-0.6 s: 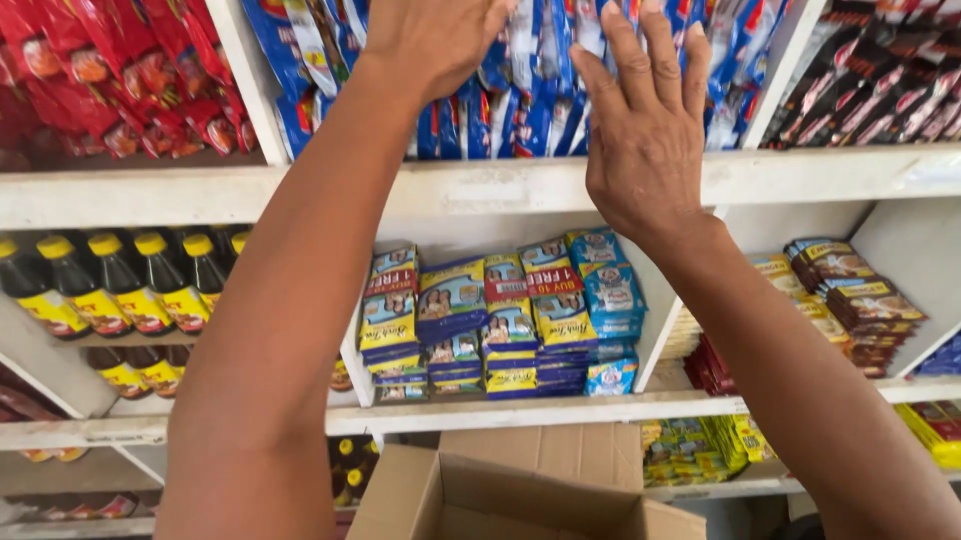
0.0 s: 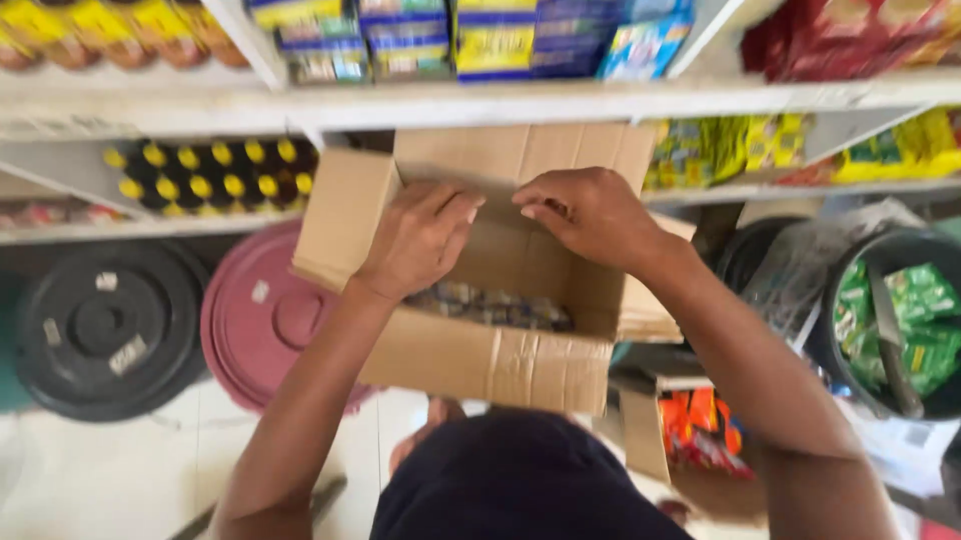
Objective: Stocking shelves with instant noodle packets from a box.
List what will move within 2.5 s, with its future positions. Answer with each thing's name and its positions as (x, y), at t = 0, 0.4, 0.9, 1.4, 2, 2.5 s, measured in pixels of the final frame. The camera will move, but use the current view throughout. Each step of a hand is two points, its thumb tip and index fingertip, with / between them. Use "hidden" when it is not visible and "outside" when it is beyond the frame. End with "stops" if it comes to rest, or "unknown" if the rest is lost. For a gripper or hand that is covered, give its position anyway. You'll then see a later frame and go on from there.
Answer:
Payless instant noodle packet: hidden hidden hidden (456, 262) (484, 260) (478, 268)
left hand: (466, 217)/(478, 202) (433, 309)/(445, 293) (424, 326)/(434, 305) (427, 326)/(436, 307) (450, 288)/(408, 240) (473, 286)/(460, 243)
right hand: (531, 212)/(519, 200) (514, 281)/(509, 275) (458, 288)/(460, 272) (473, 261)/(469, 253) (517, 257)/(503, 247) (545, 256)/(527, 245)

